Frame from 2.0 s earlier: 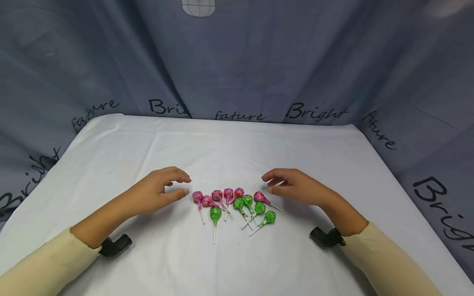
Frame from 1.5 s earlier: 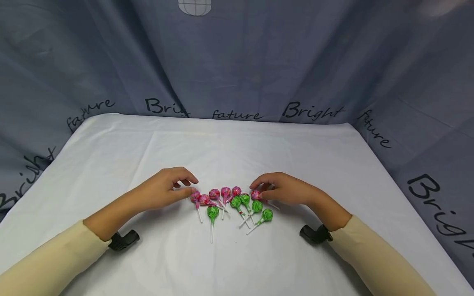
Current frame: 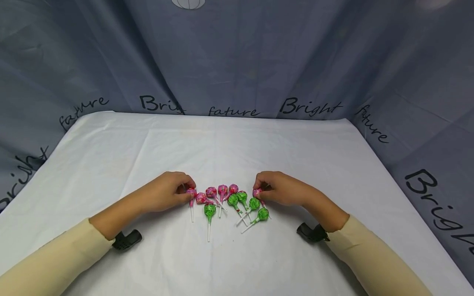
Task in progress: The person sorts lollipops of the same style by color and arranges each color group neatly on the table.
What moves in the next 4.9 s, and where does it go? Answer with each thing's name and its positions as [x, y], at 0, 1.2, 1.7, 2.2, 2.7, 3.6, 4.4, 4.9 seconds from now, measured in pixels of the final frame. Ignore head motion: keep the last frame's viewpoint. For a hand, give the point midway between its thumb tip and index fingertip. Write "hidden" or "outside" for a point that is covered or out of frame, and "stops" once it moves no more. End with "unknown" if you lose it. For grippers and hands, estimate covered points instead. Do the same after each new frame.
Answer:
pink lollipop: [191, 195] [195, 141] [196, 130] stops
left hand: [199, 194] [203, 140] [203, 128] [205, 128] [206, 128] [208, 144] [223, 209] [220, 213]

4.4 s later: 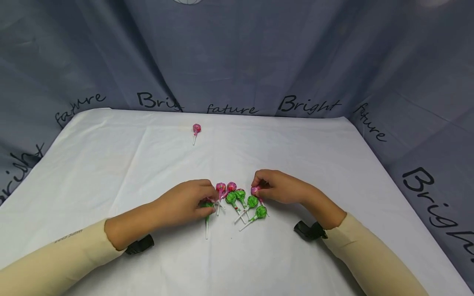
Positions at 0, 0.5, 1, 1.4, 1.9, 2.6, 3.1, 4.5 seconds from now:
green lollipop: [207, 207] [208, 207] [208, 207] [208, 199] [200, 168] [196, 145] [193, 143] [193, 146]
left hand: [221, 207] [218, 211] [218, 211] [217, 202] [208, 169] [203, 143] [200, 140] [200, 145]

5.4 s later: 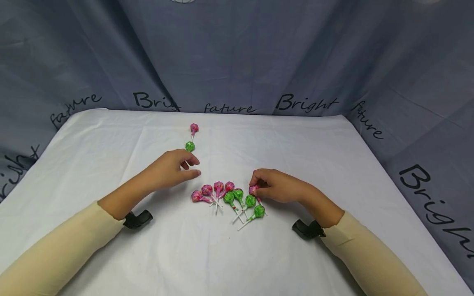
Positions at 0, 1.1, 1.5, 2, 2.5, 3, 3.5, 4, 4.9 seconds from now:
pink lollipop: [253, 191] [253, 191] [253, 188] [237, 144] [211, 128] [203, 128] stops
left hand: [204, 169] [206, 198] stops
right hand: [258, 192] [258, 192] [258, 188] [240, 145] [215, 126] [207, 125] [207, 126] [206, 126] [224, 137]

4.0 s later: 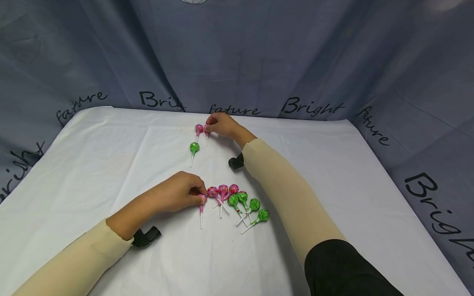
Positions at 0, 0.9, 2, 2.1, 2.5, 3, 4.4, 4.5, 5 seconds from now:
pink lollipop: [202, 200] [203, 200] [203, 200] [203, 200] [203, 200] [201, 198] [221, 131] [220, 130] [217, 130]
left hand: [210, 201] [210, 202] [211, 202] [211, 202] [211, 203] [209, 199] [228, 129] [229, 129] [225, 128]
right hand: [212, 127] [230, 139] [270, 215] stops

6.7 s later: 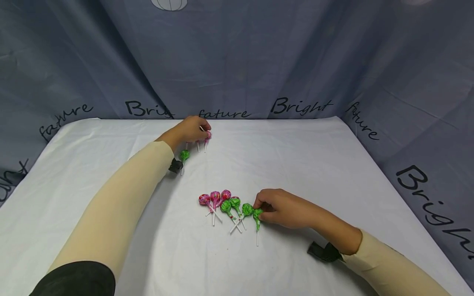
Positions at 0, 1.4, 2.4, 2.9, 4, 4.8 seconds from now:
green lollipop: [258, 215] [256, 215] [258, 200] [229, 162] [193, 154] [192, 154]
left hand: [217, 134] [211, 200] [212, 203] stops
right hand: [264, 216] [264, 215] [264, 200] [236, 162] [200, 150] [201, 151]

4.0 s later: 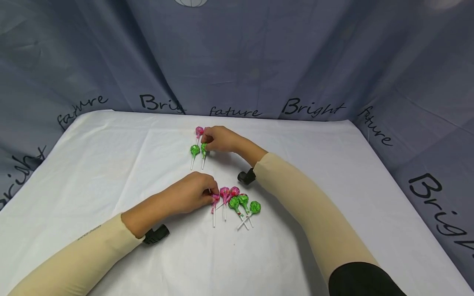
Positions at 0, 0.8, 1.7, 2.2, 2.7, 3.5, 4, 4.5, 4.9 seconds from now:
pink lollipop: [215, 199] [215, 199] [215, 198] [215, 199] [215, 199] [215, 198] [215, 185] [226, 147] [228, 127]
left hand: [222, 200] [221, 200] [222, 200] [222, 199] [222, 199] [222, 199] [221, 186] [233, 148] [238, 127]
right hand: [210, 147] [211, 147] [225, 148] [246, 176] [258, 207] [261, 210] stops

